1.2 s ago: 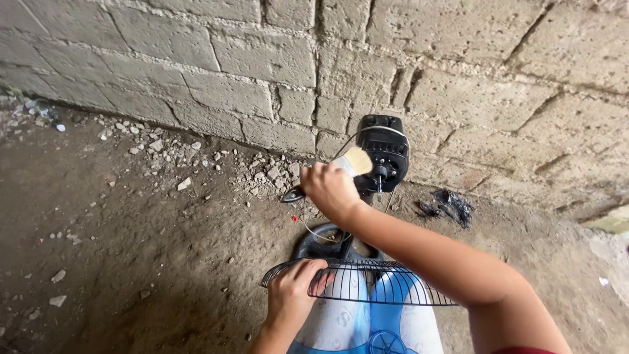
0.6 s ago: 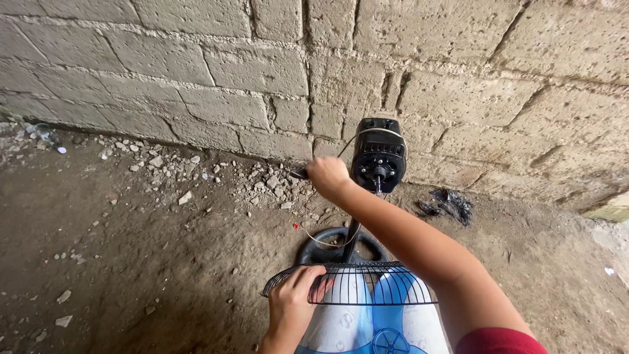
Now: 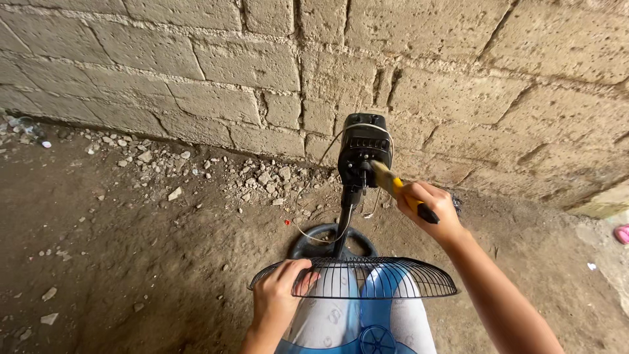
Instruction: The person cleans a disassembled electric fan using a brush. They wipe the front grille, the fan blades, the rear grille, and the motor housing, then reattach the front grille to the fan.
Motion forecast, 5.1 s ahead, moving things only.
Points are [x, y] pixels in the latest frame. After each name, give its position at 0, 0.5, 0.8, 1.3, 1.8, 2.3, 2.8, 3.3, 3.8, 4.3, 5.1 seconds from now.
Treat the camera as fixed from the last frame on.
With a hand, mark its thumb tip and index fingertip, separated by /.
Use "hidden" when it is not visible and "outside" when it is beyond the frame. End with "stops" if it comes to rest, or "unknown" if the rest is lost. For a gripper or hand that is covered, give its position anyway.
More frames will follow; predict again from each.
yellow-handled paintbrush: [397, 186] [393, 189] [397, 190] [393, 195] [389, 187] [393, 200] [409, 156] [398, 95] [369, 113] [414, 122] [431, 175]
black wire fan grille: [354, 276] [353, 249] [337, 230] [355, 244] [356, 245] [358, 251] [362, 248] [362, 249] [357, 245] [365, 242] [360, 249]
left hand: [313, 269]/[307, 262] [329, 219]/[331, 213] [343, 198]/[341, 200] [352, 212]/[356, 209] [357, 216]/[357, 213] [359, 217]/[362, 215] [362, 221]/[363, 214] [360, 224]/[359, 219] stops
right hand: [395, 193]/[402, 189] [394, 200]/[401, 194] [399, 201]/[404, 196] [394, 212]/[396, 205] [393, 205]/[393, 194] [393, 212]/[396, 205] [410, 153]/[413, 159] [399, 86]/[398, 87] [377, 95]/[376, 100] [409, 111]/[411, 111] [443, 161]/[454, 157]

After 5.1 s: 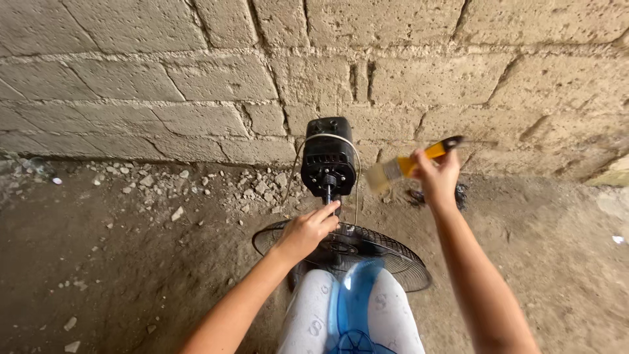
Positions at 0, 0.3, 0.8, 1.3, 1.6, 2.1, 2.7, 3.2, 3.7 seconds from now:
yellow-handled paintbrush: [409, 165] [406, 182] [482, 253] [437, 246] [423, 235] [420, 237] [424, 230] [424, 231] [448, 223]
black wire fan grille: [342, 251] [344, 252] [357, 228] [345, 199] [342, 184] [343, 183] [342, 179] [341, 178] [347, 182]
left hand: [334, 224]/[334, 219] [330, 224]/[335, 217] [290, 186]/[294, 178] [270, 166]/[274, 153] [289, 153]/[292, 144] [301, 147]/[304, 135] [295, 129]/[295, 118] [297, 118]/[294, 110] [276, 130]/[274, 124]
right hand: [418, 150]/[429, 144] [402, 179]/[408, 172] [488, 239]/[493, 233] [431, 228]/[431, 230] [414, 219]/[416, 220] [408, 220]/[413, 222] [412, 218]/[419, 220] [412, 220]/[417, 224] [434, 217]/[438, 222]

